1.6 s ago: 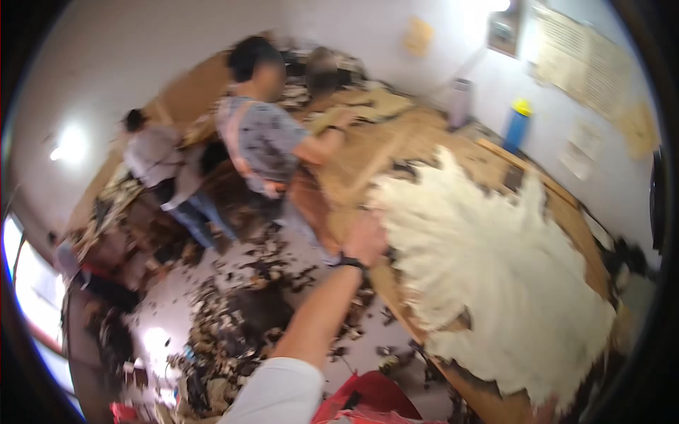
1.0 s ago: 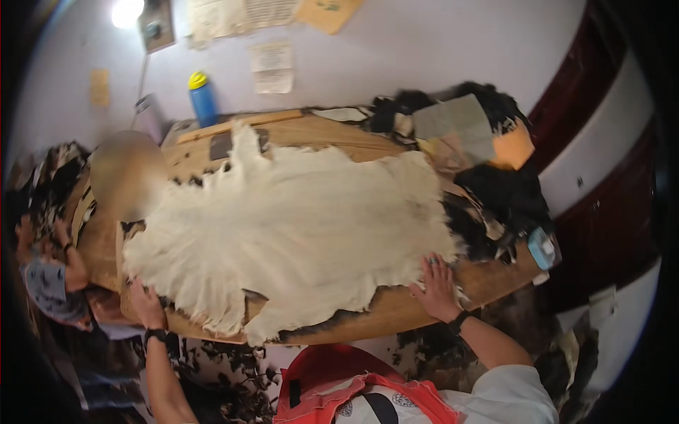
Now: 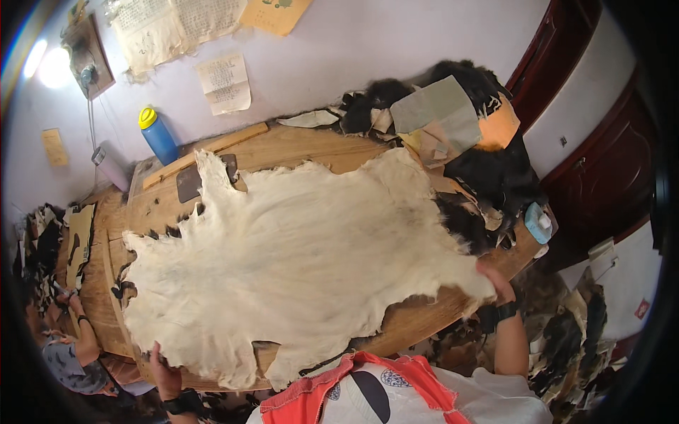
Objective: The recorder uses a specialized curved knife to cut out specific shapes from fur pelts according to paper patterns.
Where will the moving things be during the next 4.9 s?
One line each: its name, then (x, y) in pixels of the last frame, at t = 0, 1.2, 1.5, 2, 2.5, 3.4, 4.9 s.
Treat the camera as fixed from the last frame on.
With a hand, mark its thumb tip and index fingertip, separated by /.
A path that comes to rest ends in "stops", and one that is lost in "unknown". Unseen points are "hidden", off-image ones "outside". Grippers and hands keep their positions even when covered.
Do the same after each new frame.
large black fur pelt with cream leather side: (297, 260) (261, 232) (253, 238) (245, 247) (248, 250) (251, 251) (287, 223)
left hand: (152, 343)/(161, 338) (166, 237)/(159, 224) (165, 258)/(150, 247) (129, 277)/(127, 281) (132, 286)/(125, 282) (170, 290)/(158, 275) (238, 271)/(235, 239)
right hand: (473, 262)/(462, 265) (388, 178)/(385, 161) (390, 210)/(388, 190) (389, 208)/(389, 194) (391, 208)/(390, 190) (392, 208)/(392, 191) (284, 250)/(289, 217)

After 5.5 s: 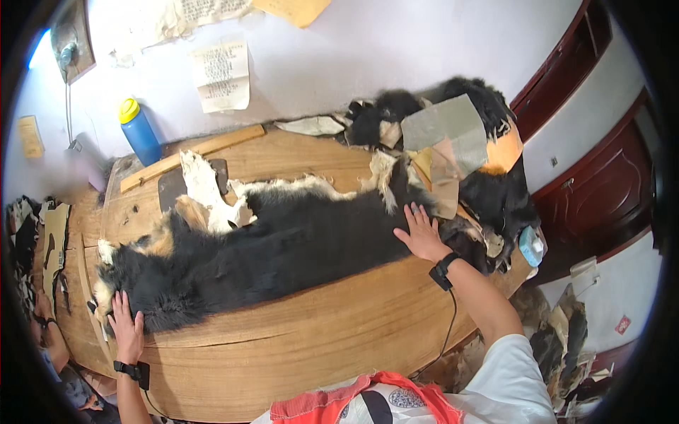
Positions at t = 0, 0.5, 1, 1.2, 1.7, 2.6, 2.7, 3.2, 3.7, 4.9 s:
large black fur pelt with cream leather side: (271, 246) (268, 251) (258, 256) (256, 259) (263, 310) (243, 326) (235, 325) (217, 298) (219, 295) (218, 300)
left hand: (140, 313)/(122, 293) (185, 236)/(172, 210) (170, 225)/(165, 227) (158, 284)/(153, 279) (182, 383)/(171, 374) (140, 375)/(133, 358) (136, 370)/(134, 358) (124, 330)/(126, 325) (130, 322)/(127, 311) (123, 293)/(126, 282)
right hand: (396, 230)/(409, 205) (395, 195)/(385, 183) (406, 182)/(404, 180) (439, 209)/(437, 206) (453, 285)/(458, 281) (304, 411)/(299, 396) (292, 419)/(286, 402) (248, 361)/(256, 360) (248, 335)/(249, 334) (258, 322)/(257, 315)

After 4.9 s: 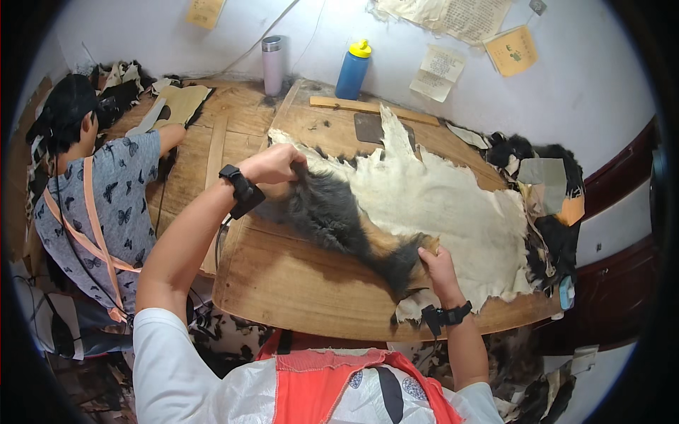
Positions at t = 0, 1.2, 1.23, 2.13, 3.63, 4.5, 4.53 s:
large black fur pelt with cream leather side: (408, 217) (423, 221) (420, 219) (407, 233) (379, 223) (399, 235) (399, 235)
left hand: (292, 183)/(300, 175) (268, 276)/(269, 272) (268, 271)/(269, 266) (316, 237)/(331, 225) (270, 261)/(285, 260) (307, 268)/(322, 232) (304, 265)/(316, 227)
right hand: (420, 247)/(417, 243) (379, 223)/(376, 216) (375, 223)/(372, 217) (288, 284)/(284, 277) (311, 280)/(295, 261) (430, 275)/(441, 251) (438, 273)/(449, 252)

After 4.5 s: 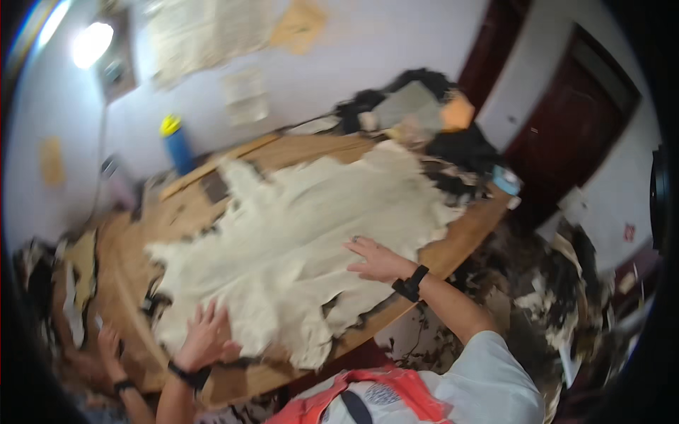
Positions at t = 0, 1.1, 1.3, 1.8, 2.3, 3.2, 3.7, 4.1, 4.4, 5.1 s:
large black fur pelt with cream leather side: (308, 242) (308, 242) (308, 242) (308, 242) (308, 242) (308, 242) (308, 242) (308, 242) (318, 225) (309, 240)
stack of grey and tan paper patterns: (408, 113) (408, 113) (408, 113) (395, 82) (374, 98) stops
large orange and white pattern sheet: (457, 112) (457, 112) (457, 112) (457, 112) (423, 129) (356, 215) hidden hidden hidden hidden
bunch of black fur scraps: (454, 183) (454, 183) (454, 183) (454, 183) (454, 183) (454, 183) (450, 176) (447, 162) (446, 173) (446, 173)
left hand: (236, 337)/(222, 301) (298, 300)/(276, 275) (310, 305)/(284, 286) (314, 314)/(287, 294) (319, 306)/(290, 287) (312, 315)/(285, 305) unknown
right hand: (352, 266)/(351, 240) (421, 160)/(425, 146) (404, 142)/(409, 131) (415, 73)/(413, 68) (400, 157)/(400, 143) (431, 219)/(424, 223) (428, 200)/(422, 184) (451, 177)/(447, 172) (403, 151)/(410, 155) (381, 182)/(369, 163)

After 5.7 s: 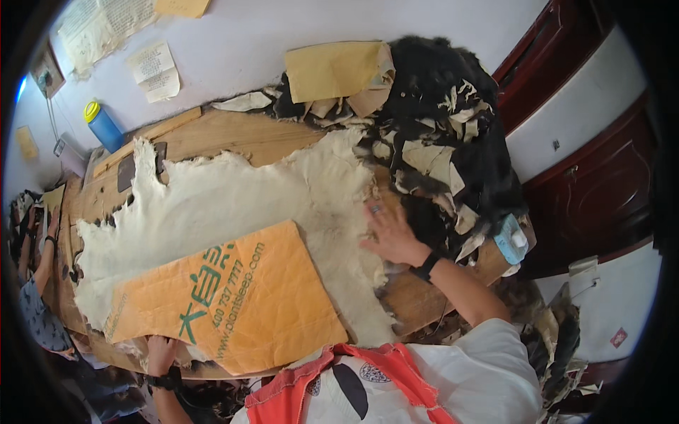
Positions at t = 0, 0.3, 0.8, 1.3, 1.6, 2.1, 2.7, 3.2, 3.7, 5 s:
large orange and white pattern sheet: (236, 299) (230, 299) (213, 297) (236, 233) (245, 244) (267, 240) (269, 243) (264, 243) (265, 242) (262, 247)
left hand: (176, 337)/(174, 327) (167, 338)/(164, 327) (119, 320)/(111, 307) (120, 280)/(107, 264) (128, 283)/(124, 284) (146, 268)/(143, 273) (142, 273)/(141, 278) (134, 269)/(132, 274) (140, 275)/(139, 280) (158, 293)/(147, 282)
right hand: (362, 244)/(367, 208) (345, 325)/(337, 294) (331, 317)/(335, 314) (333, 250)/(350, 235) (347, 288)/(366, 280) (373, 296)/(376, 303) (374, 298)/(379, 301) (371, 318)/(372, 305) (370, 306)/(379, 283) (323, 262)/(319, 225)

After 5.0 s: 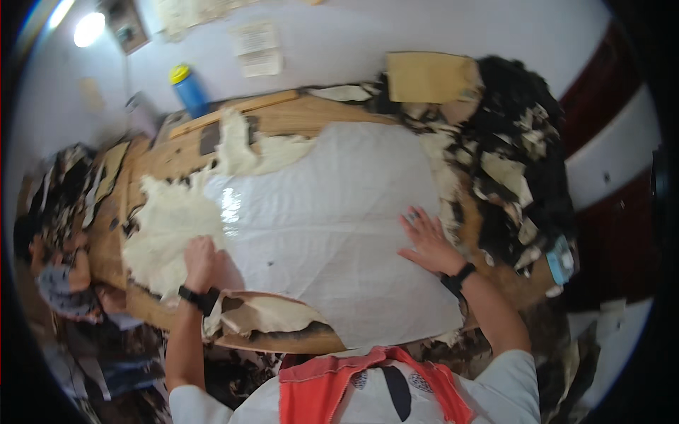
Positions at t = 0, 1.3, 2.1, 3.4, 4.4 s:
dark rectangular metal plate: (214, 139) (214, 139) (214, 139) (214, 144) (275, 203)
left hand: (222, 259)/(212, 247) (260, 284)/(258, 233) unknown
right hand: (401, 253)/(403, 217) (392, 266)/(395, 225) (403, 263)/(410, 225) (398, 284)/(399, 228) (401, 281)/(401, 221)

